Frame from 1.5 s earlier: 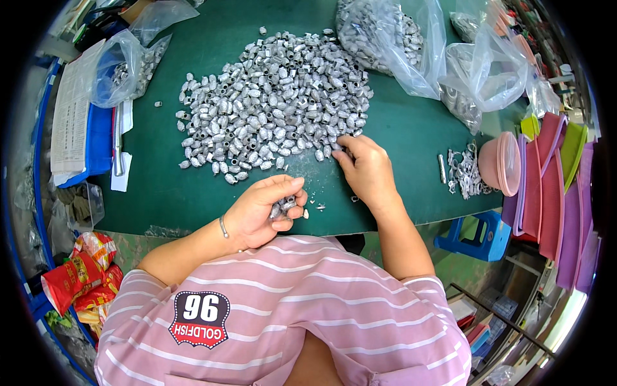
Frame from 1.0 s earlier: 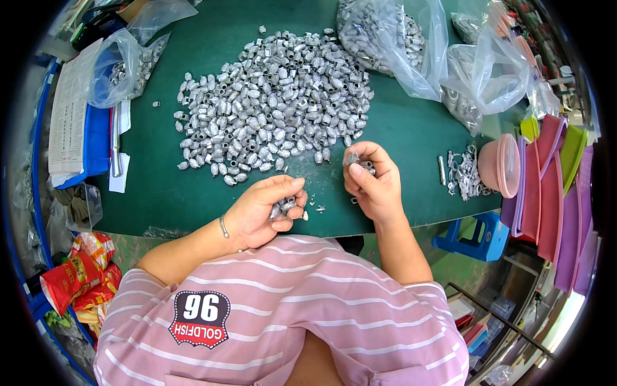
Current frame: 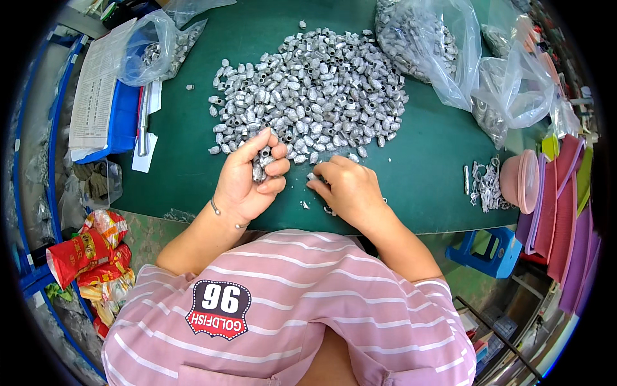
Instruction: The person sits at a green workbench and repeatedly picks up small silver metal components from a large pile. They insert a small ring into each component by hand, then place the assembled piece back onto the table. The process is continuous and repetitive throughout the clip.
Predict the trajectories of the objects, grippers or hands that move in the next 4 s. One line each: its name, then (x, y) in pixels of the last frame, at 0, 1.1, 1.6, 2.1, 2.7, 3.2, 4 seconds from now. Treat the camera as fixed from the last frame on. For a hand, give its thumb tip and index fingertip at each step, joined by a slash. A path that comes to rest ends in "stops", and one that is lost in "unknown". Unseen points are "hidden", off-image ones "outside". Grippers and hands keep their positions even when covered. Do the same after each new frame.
handful of silver metal beads: (262, 165) hidden (277, 176) (278, 175) (281, 177) (280, 176) hidden
handful of silver metal beads: hidden (377, 167) (390, 184) (390, 158) (377, 169) (364, 178) hidden
right hand: (314, 184)/(319, 173) (355, 171)/(359, 159) (391, 170)/(382, 159) (370, 153)/(372, 149) (351, 159)/(356, 154) (355, 157)/(352, 157) (367, 137)/(341, 131)

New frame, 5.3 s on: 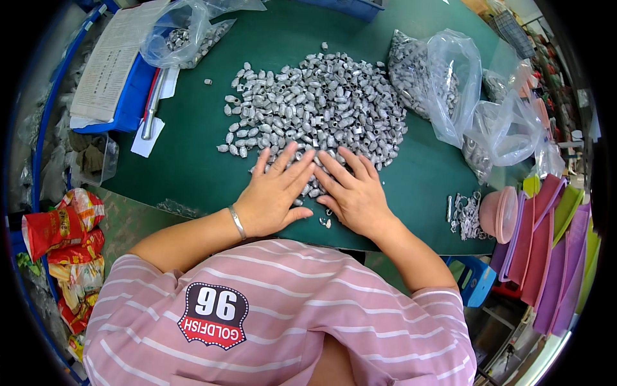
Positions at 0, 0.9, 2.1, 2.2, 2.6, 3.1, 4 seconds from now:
silver metal bead: hidden (357, 141) (349, 188) (362, 187) hidden hidden hidden
left hand: (307, 211)/(313, 167) (325, 138)/(330, 127) (331, 192)/(341, 166) (328, 189)/(335, 161) (319, 159)/(323, 153) (342, 168)/(343, 161) (339, 182)/(344, 167)
right hand: (324, 197)/(320, 169) (360, 147)/(365, 129) (350, 198)/(371, 171) (360, 195)/(373, 173) (366, 167)/(364, 157) (355, 170)/(360, 161) (354, 182)/(359, 174)

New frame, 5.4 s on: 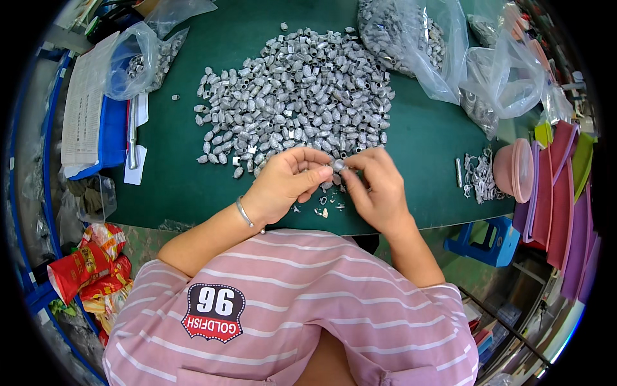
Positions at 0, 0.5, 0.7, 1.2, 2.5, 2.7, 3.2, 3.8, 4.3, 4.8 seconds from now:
silver metal bead: (337, 166) (334, 174) (334, 178) (322, 173) hidden hidden hidden hidden hidden hidden
left hand: (326, 169)/(329, 162) (323, 180)/(324, 151) (327, 186)/(327, 168) (317, 175)/(315, 164) (325, 182)/(323, 170) (311, 177)/(311, 162) (268, 146)/(270, 148) (309, 185)/(306, 167) (308, 182)/(305, 170) (245, 153)/(248, 161)
right hand: (348, 171)/(350, 164) (340, 174)/(339, 169) (342, 178)/(343, 170) (356, 162)/(356, 155) (340, 168)/(338, 158) (351, 159)/(352, 154) (313, 172)/(324, 169) (319, 182)/(317, 166) (325, 181)/(323, 173) (301, 137)/(303, 131)

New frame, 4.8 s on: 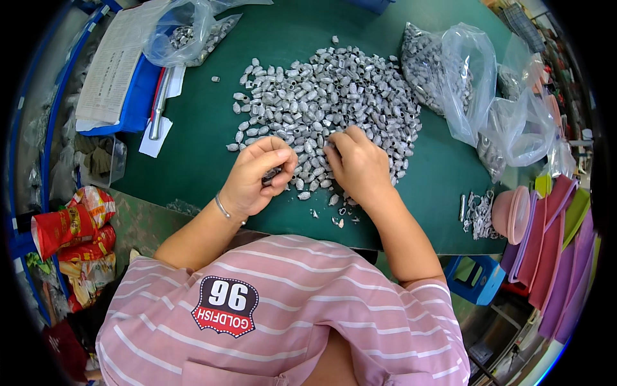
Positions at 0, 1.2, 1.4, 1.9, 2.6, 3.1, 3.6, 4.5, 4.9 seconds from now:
silver metal bead: hidden (318, 172) (303, 165) hidden hidden hidden hidden hidden hidden
left hand: (283, 151)/(285, 159) (314, 179)/(318, 164) (298, 172)/(304, 161) (300, 160)/(298, 163) (302, 162)/(300, 162) (304, 161)/(305, 161) (319, 169)/(320, 163) (297, 157)/(303, 156) (319, 175)/(321, 172)
right hand: (334, 148)/(337, 143) (331, 174)/(330, 166) (349, 152)/(349, 146) (336, 137)/(336, 127) (339, 138)/(342, 127) (334, 151)/(338, 141) (332, 176)/(332, 163) (337, 149)/(335, 139) (327, 179)/(329, 169)

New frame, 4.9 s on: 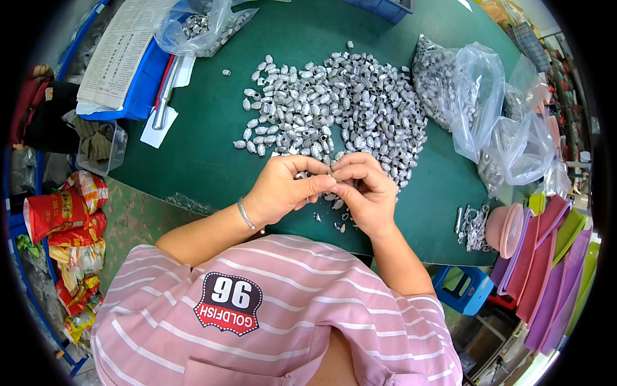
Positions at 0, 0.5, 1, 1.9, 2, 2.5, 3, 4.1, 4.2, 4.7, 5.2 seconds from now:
silver metal bead: hidden hidden hidden hidden hidden hidden hidden (303, 149) (314, 158) (332, 183) (328, 174)
left hand: (327, 180)/(329, 176) (325, 183)/(325, 168) outside (190, 28)/(190, 22) (186, 34)/(187, 24) (302, 183)/(307, 167) (298, 131)/(300, 119) (301, 151)/(306, 144) (310, 161)/(314, 154) (325, 189)/(331, 176) (323, 178)/(329, 165)
right hand: (334, 184)/(338, 174) (340, 181)/(340, 173) (350, 189)/(354, 166) (304, 183)/(303, 161) (297, 185)/(298, 161) (335, 191)/(338, 172) (316, 128)/(314, 123) (347, 177)/(357, 165) (345, 183)/(360, 165) (343, 193)/(355, 171) (356, 188)/(356, 174)

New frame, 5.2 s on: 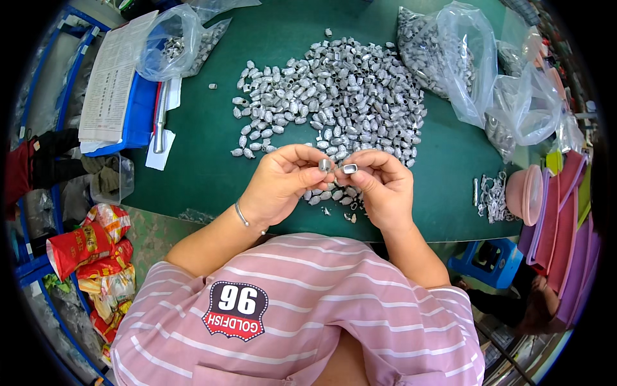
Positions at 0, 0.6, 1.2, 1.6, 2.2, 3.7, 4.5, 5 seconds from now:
silver metal bead: hidden hidden hidden hidden (323, 156) (285, 162) hidden hidden
left hand: (320, 171)/(324, 157) (315, 165)/(323, 154) (250, 132)/(267, 127) outside/(104, 384) outside (281, 167)/(281, 162) (243, 161)/(245, 154) (284, 170)/(289, 167)
right hand: (355, 175)/(353, 161) (337, 175)/(340, 163) (325, 166)/(323, 162) (309, 154)/(305, 146) (324, 167)/(320, 153) (296, 163)/(289, 156) (291, 183)/(292, 178) (294, 179)/(296, 169)

